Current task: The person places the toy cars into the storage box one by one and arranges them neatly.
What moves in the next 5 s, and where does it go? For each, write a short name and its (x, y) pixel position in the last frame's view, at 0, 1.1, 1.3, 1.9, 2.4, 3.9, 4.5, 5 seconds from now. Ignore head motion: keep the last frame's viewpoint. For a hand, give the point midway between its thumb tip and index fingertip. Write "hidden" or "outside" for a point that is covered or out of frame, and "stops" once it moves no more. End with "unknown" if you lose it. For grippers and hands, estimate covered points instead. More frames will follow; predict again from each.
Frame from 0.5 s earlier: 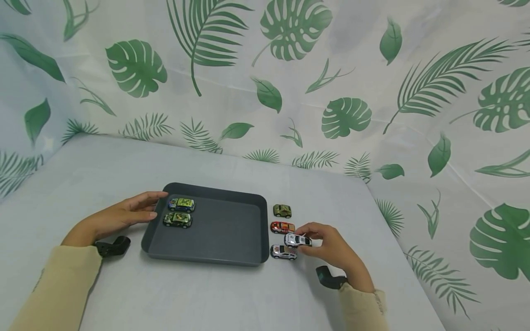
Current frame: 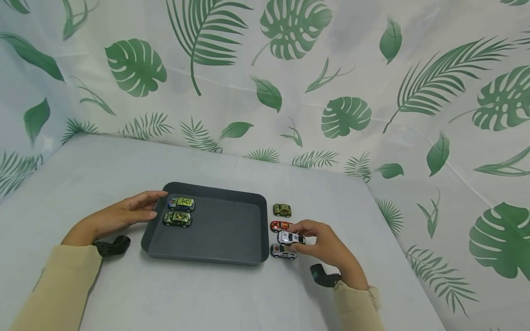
silver and black toy police car: (291, 238) (269, 237) (265, 237) (249, 237) (235, 239) (199, 240) (188, 237) (182, 237)
right hand: (298, 240) (276, 238) (272, 238) (256, 239) (242, 241) (206, 240) (196, 238) (188, 237)

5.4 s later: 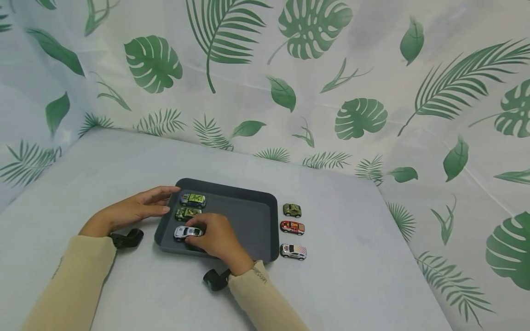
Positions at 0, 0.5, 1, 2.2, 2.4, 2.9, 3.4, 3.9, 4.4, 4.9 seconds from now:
right hand: (196, 232) (191, 233) (192, 233) (225, 230) (236, 230) (259, 230) (280, 223) (294, 216) (300, 210) (303, 206)

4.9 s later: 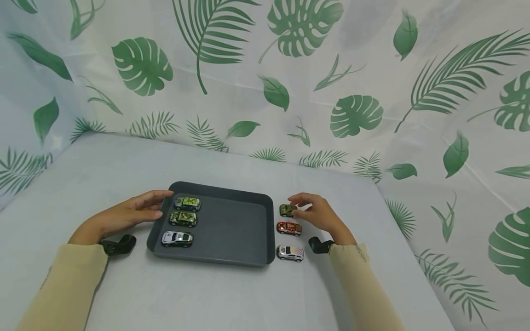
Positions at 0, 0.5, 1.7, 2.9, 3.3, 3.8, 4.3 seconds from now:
small olive camouflage toy car: (289, 211) (289, 210) (288, 204) (265, 201) (253, 201) (240, 201) (231, 202)
right hand: (299, 206) (297, 209) (297, 206) (274, 202) (263, 202) (250, 201) (240, 202)

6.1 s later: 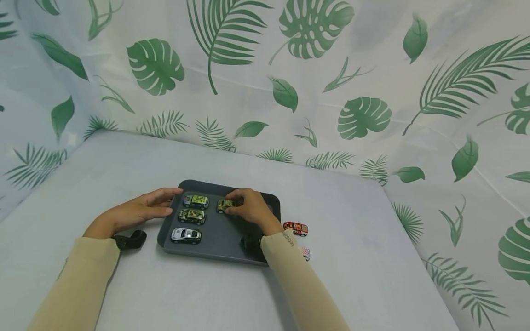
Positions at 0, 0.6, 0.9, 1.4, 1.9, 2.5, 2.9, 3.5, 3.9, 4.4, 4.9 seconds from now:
right hand: (235, 205) (243, 205) (249, 207) (268, 211) (288, 216) (300, 219) (304, 220) (304, 226) stops

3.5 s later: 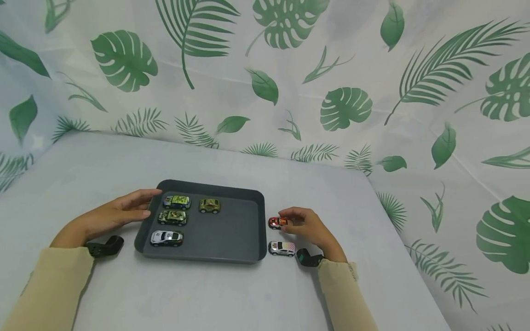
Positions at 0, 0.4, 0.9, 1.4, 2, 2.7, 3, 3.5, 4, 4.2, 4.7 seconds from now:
red and orange toy car: (281, 222) (281, 222) (281, 222) (282, 219) (279, 217) (270, 219) (265, 217) (251, 218) (237, 220) (231, 220) (221, 220)
right hand: (289, 221) (289, 223) (289, 224) (290, 221) (289, 218) (279, 219) (273, 218) (260, 220) (247, 221) (241, 221) (230, 221)

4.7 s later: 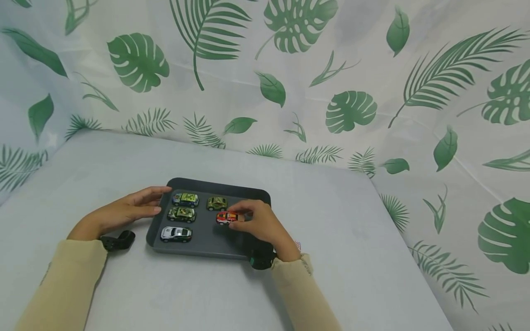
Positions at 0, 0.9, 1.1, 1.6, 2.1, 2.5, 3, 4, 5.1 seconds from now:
red and orange toy car: (229, 218) (220, 213) (219, 214) (217, 216) stops
right hand: (238, 219) (228, 214) (227, 214) (225, 216) (226, 218) (226, 215) (232, 218) (251, 225) (277, 225)

